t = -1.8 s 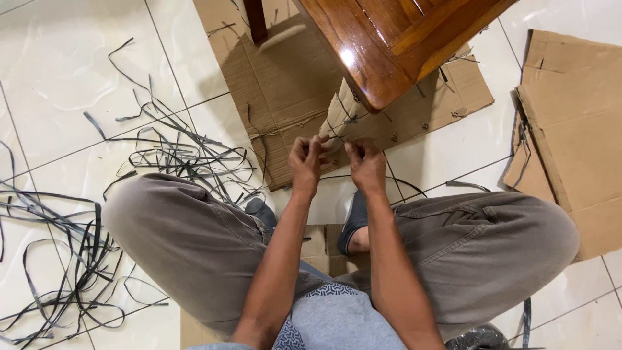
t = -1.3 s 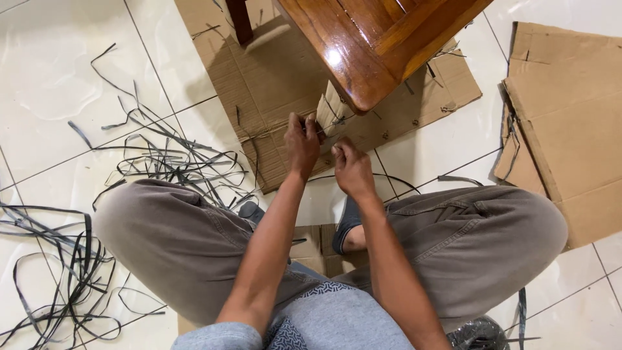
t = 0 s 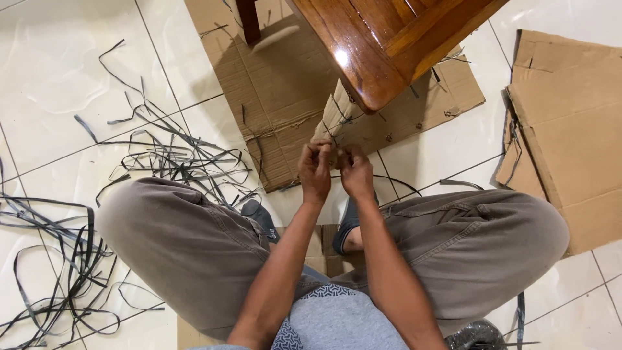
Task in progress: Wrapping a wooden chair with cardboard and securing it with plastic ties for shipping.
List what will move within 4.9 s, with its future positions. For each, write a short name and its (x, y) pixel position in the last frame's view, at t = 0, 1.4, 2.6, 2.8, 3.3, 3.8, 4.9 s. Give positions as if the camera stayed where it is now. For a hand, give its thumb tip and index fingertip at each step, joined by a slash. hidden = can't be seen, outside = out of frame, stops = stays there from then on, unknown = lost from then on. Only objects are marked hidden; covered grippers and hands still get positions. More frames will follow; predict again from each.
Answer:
left hand: (327, 145)/(329, 151) (329, 159)/(330, 154) (325, 140)/(328, 143) (325, 139)/(328, 142) (325, 139)/(327, 142) (326, 148)/(328, 145) (329, 142)/(329, 141)
right hand: (340, 151)/(338, 153) (333, 145)/(331, 142) stops

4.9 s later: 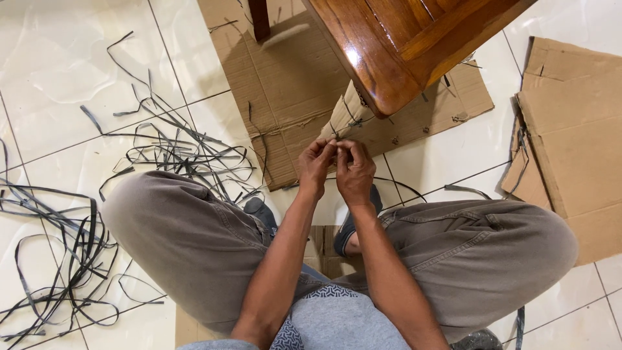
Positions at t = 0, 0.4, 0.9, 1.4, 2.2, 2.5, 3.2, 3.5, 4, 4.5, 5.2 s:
dark plastic tie strip: (251, 120) (251, 120) (251, 120) (251, 120) (251, 120) (251, 120) (251, 120) (251, 120) (251, 120) (251, 120) (269, 152)
left hand: (335, 141)/(335, 140) (333, 142)/(334, 141) (329, 152)/(335, 144) (329, 148)/(332, 142) (332, 150)/(333, 144) (331, 151)/(330, 147) (326, 146)/(329, 143) (325, 145)/(329, 140) (321, 143)/(323, 139) (278, 170)/(270, 159) (282, 156)/(276, 155)
right hand: (341, 147)/(337, 145) (343, 147)/(336, 141) (341, 147)/(338, 141) (341, 147)/(339, 144) (340, 151)/(336, 148) (339, 152)/(336, 148) (344, 152)/(346, 151) (341, 158)/(346, 159) (340, 170)/(339, 170) (321, 187)/(321, 188) (323, 188)/(321, 189)

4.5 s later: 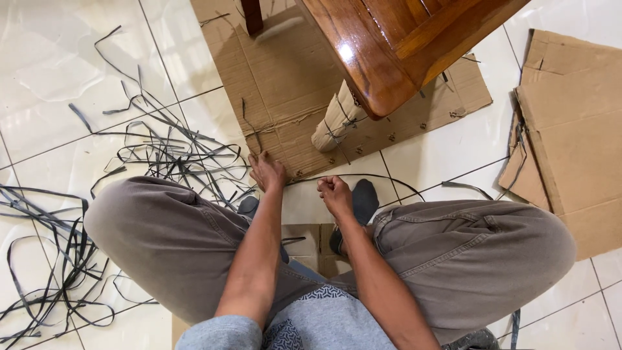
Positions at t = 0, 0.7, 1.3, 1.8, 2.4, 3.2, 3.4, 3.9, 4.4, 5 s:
dark plastic tie strip: (245, 119) (264, 150) (336, 193) (381, 148) (351, 137) (328, 109) (324, 115) (340, 145) (342, 156) (344, 160)
left hand: (276, 164)/(267, 153) (280, 150)/(274, 149) (341, 177)/(337, 178) (329, 156)/(315, 132) (331, 151)/(323, 124) (319, 119)/(317, 113) (301, 122)/(295, 116) (303, 139)/(299, 135) (325, 147)/(323, 146) (332, 153)/(331, 153)
right hand: (319, 182)/(319, 182) (321, 183)/(320, 184) (338, 164)/(339, 167) (378, 149)/(376, 150) (345, 138)/(340, 137) (349, 146)/(346, 147) (342, 139)/(340, 139) (352, 141)/(348, 144) (333, 152)/(336, 157) (333, 160)/(330, 165)

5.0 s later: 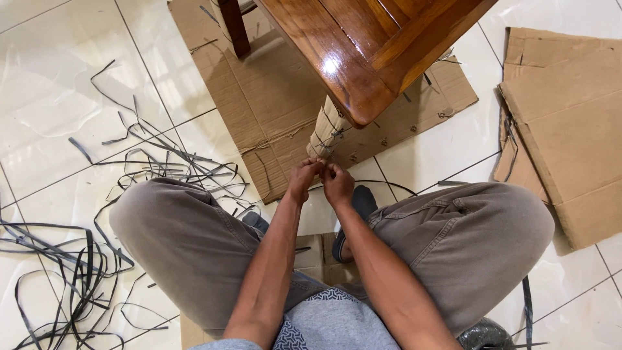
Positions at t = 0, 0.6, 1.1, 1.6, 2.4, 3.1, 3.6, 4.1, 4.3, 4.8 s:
left hand: (325, 162)/(324, 161) (327, 162)/(326, 162) (329, 166)/(328, 166) (324, 165)/(323, 161) (317, 164)/(317, 163) (307, 150)/(320, 156) (320, 154)/(319, 158) (323, 156)/(320, 155) (320, 162)/(320, 155) (319, 154)/(319, 157)
right hand: (326, 168)/(324, 173) (321, 173)/(321, 178) (323, 159)/(327, 161) (322, 157)/(325, 158) (325, 160)/(320, 154) (325, 157)/(324, 156) (324, 157)/(329, 156) (327, 162)/(322, 157) stops

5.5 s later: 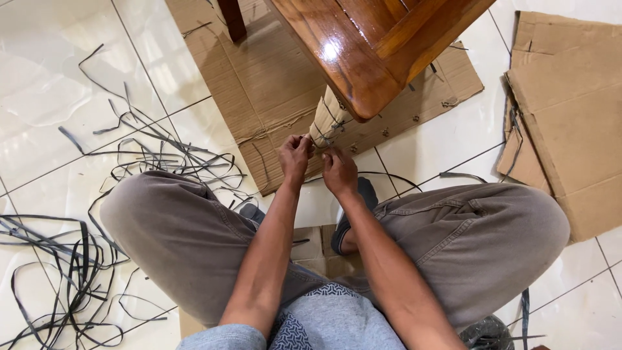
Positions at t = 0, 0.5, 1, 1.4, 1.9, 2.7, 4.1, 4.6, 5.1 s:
dark plastic tie strip: (317, 147) (317, 149) (317, 150) (323, 150) (327, 151) (322, 153) (329, 159) stops
left hand: (307, 135)/(307, 140) (305, 135)/(305, 139) (302, 135)/(301, 140) (314, 142)/(313, 146) (317, 146)/(317, 149) (311, 146)/(312, 151) (332, 163)/(331, 159) (326, 168)/(331, 164) (324, 164)/(325, 164)
right hand: (325, 152)/(324, 154) (324, 158)/(319, 153) (329, 161)/(320, 162) (333, 156)/(331, 153) (339, 154)/(343, 154) (335, 164)/(329, 156) (334, 165)/(336, 162) (331, 156)/(338, 155) (332, 160)/(329, 154)

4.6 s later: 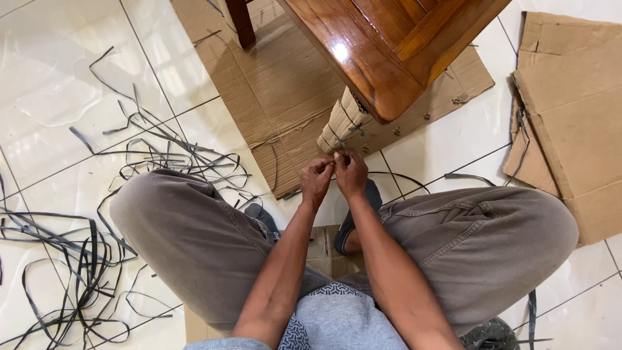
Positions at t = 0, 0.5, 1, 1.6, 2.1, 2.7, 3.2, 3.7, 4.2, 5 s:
left hand: (330, 166)/(334, 162) (328, 163)/(329, 163) (325, 149)/(327, 148) (328, 150)/(330, 155) (331, 151)/(332, 153) (330, 149)/(332, 154) (329, 150)/(332, 156) (330, 150)/(332, 154) (331, 157)/(330, 152) (329, 155)/(332, 155)

